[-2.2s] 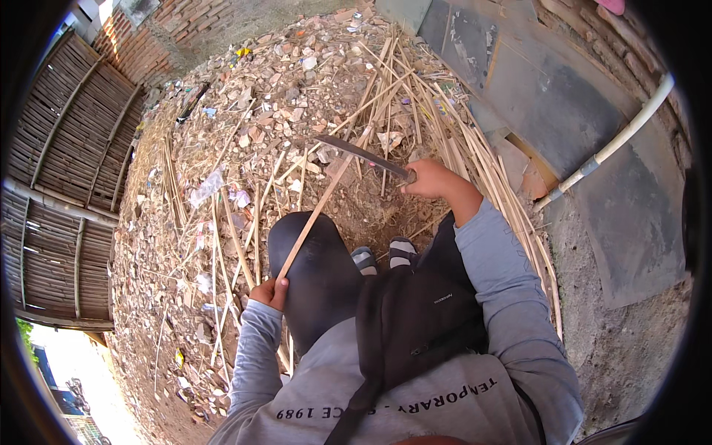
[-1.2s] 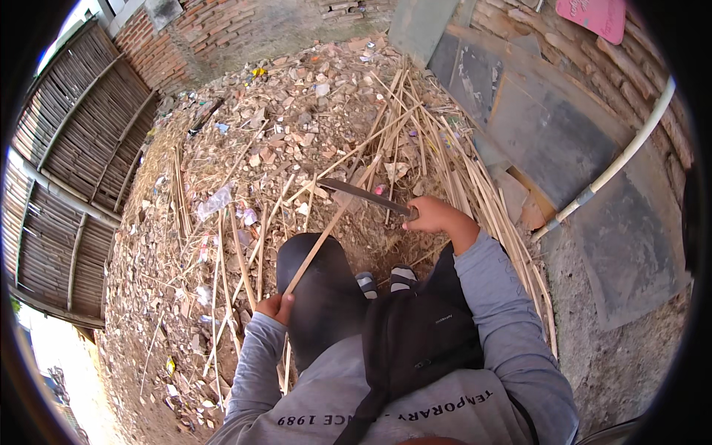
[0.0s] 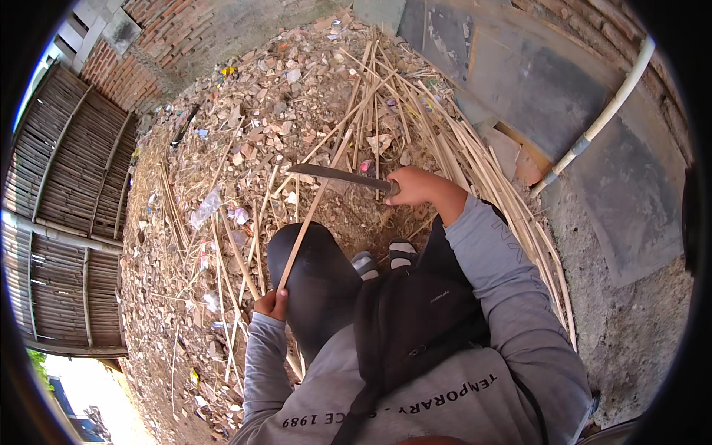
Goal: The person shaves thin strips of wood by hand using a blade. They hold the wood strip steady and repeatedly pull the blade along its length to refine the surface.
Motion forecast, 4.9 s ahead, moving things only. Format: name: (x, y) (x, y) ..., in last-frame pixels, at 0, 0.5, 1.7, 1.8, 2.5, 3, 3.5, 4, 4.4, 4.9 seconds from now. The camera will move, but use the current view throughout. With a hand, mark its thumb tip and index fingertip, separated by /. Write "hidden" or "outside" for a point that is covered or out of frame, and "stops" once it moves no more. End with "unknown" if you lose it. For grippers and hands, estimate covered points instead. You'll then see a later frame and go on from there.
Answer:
long dark steel knife: (344, 176) (343, 176) (349, 188) (356, 166) (345, 191) (350, 177) (354, 164) (352, 168) stops
right hand: (390, 204)/(392, 188) (390, 207)/(392, 191) (399, 207)/(399, 192) (401, 195)/(404, 183) (396, 207)/(395, 191) (396, 204)/(396, 190) stops

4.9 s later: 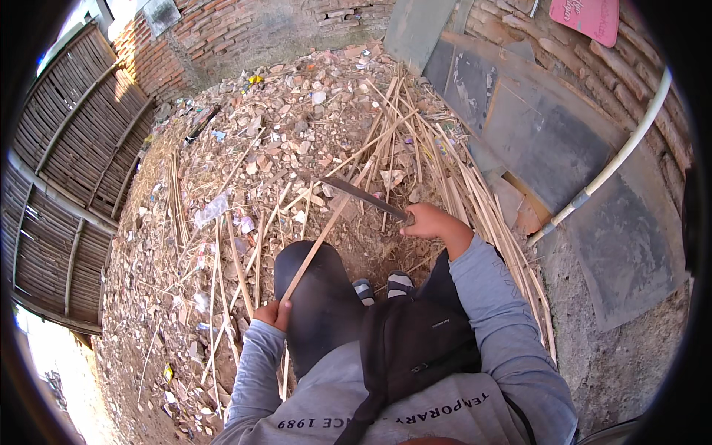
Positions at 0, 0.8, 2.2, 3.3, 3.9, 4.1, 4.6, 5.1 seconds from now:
long dark steel knife: (367, 198) (367, 197) (367, 197) (353, 208) (355, 222) (359, 212) stops
long thin bamboo strip: (330, 224) (330, 224) (328, 223) (324, 234) (329, 243) (328, 245) (339, 242) (338, 241)
left hand: (290, 302)/(285, 311) (289, 302)/(286, 310) (288, 302)/(286, 309) (286, 313)/(282, 323) (285, 314)/(278, 327) (287, 313)/(280, 327) (292, 311)/(282, 324) (291, 310)/(287, 319)

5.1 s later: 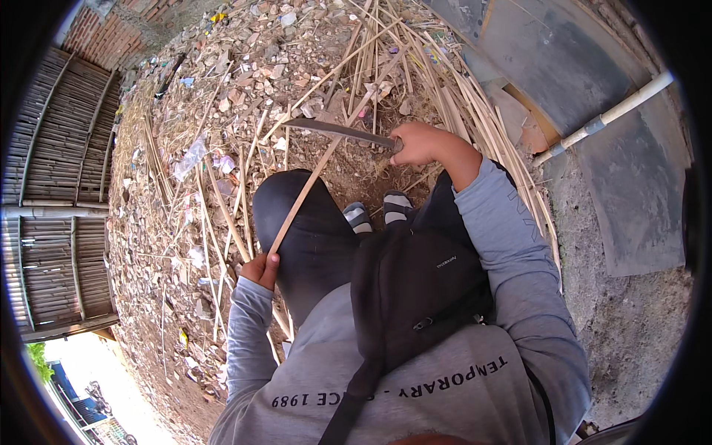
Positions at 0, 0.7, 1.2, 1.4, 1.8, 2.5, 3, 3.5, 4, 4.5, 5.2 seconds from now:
long dark steel knife: (343, 130) (345, 131) (347, 127) (353, 116) (356, 112) (355, 113) (356, 112) (351, 115) (350, 116) (358, 108) (352, 114)
right hand: (397, 160)/(396, 139) (398, 162)/(397, 143) (397, 161)/(398, 143) (400, 156)/(403, 135) (400, 153)/(404, 133) (400, 152)/(407, 138) (399, 151)/(402, 129) (397, 153)/(402, 134) (398, 155)/(400, 133) (401, 148)/(407, 129) (398, 152)/(402, 135)

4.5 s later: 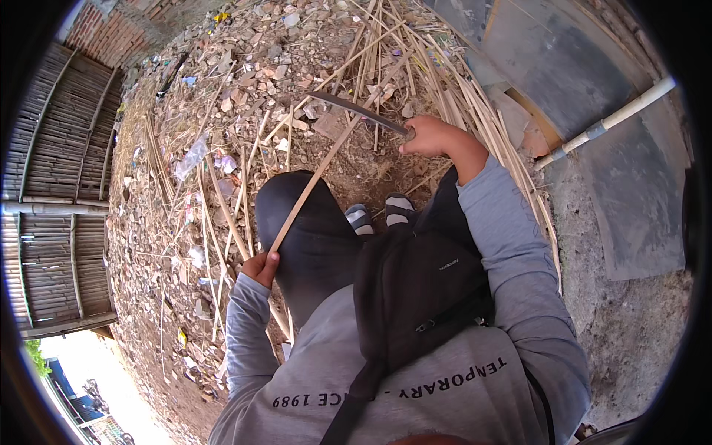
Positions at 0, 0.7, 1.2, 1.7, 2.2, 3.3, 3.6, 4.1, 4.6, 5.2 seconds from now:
long dark steel knife: (360, 110) (354, 116) (353, 116) (353, 116) (353, 115) (351, 117) (345, 126) (346, 121) (358, 110) (352, 116)

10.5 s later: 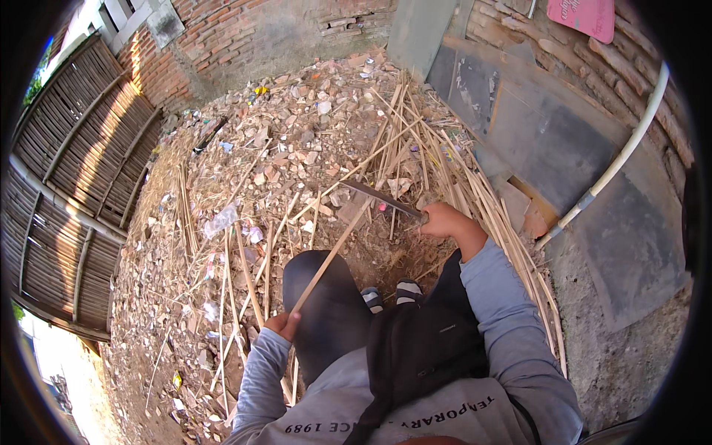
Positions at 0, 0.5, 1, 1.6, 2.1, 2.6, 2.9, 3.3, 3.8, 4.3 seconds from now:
long dark steel knife: (384, 198) (382, 202) (378, 206) (373, 210) (372, 210) (372, 209) (370, 208) (367, 221) (380, 201) (375, 209)

